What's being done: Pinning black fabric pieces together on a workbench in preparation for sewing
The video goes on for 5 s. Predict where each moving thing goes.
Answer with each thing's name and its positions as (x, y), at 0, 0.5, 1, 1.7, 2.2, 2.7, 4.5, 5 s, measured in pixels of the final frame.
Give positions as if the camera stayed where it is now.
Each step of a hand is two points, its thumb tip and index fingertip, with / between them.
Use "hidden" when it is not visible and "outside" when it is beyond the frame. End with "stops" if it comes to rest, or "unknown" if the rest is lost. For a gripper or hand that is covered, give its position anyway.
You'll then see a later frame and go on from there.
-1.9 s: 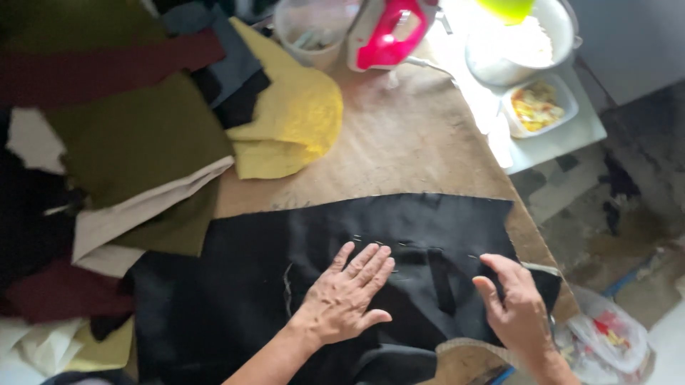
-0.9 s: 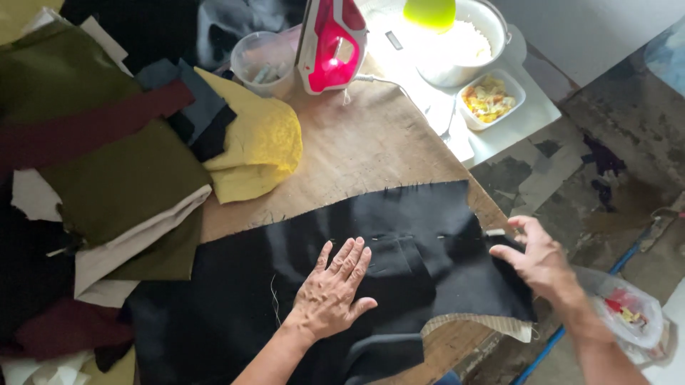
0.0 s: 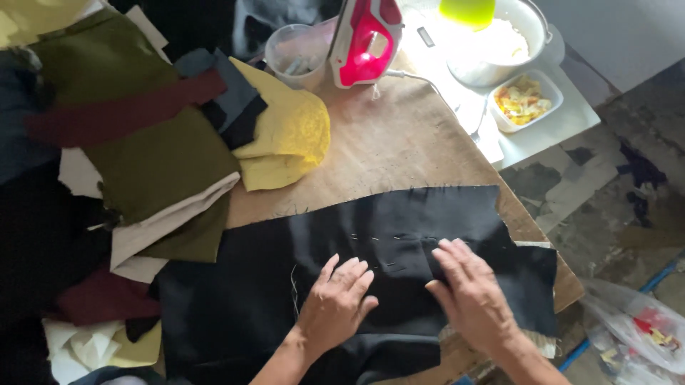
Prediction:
black fabric panel with pins: (345, 291) (340, 290) (347, 288) (353, 294) (341, 279) (338, 275) (349, 288) (349, 288)
left hand: (376, 298)/(373, 274) (368, 253)/(367, 231) (520, 317)/(527, 289) (548, 302)/(551, 284) (435, 258)/(426, 213) (465, 273)/(469, 224) (491, 273)/(470, 247) (419, 264)/(391, 225)
right hand: (430, 285)/(436, 252) (469, 258)/(472, 238) (540, 267)/(557, 259) (558, 316)/(534, 316) (544, 325)/(509, 329) (537, 253)/(528, 258) unknown

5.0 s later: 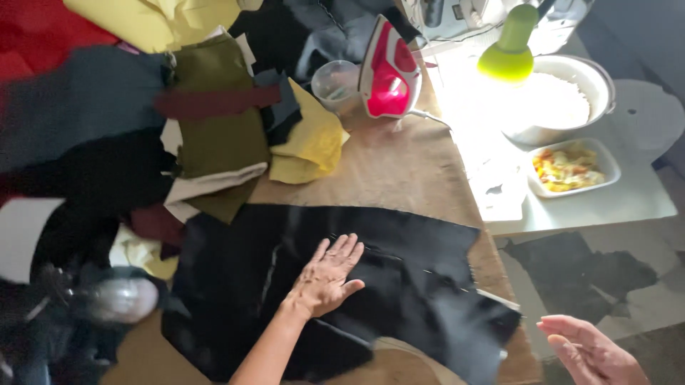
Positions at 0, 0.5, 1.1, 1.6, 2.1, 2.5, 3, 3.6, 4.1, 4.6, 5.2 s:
black fabric panel with pins: (321, 289) (321, 289) (319, 294) (310, 284) (311, 277) (313, 280) (312, 281) (311, 284) (314, 288) (313, 283) (311, 282)
left hand: (362, 283)/(359, 244) (307, 306)/(299, 270) (336, 291)/(329, 250) (338, 289)/(330, 248) (356, 289)/(353, 246) (404, 324)/(411, 275) (400, 350)/(403, 314) (398, 340)/(395, 304) (408, 261)/(393, 249) stops
right hand: (555, 341)/(546, 323) (401, 304)/(395, 293) (351, 269)/(356, 270) (379, 276)/(383, 253) (410, 337)/(428, 284) (458, 319)/(482, 288) (485, 337)/(512, 318) (424, 310)/(432, 286) (369, 322)/(398, 280) (363, 368)/(395, 318) (335, 374)/(369, 324)

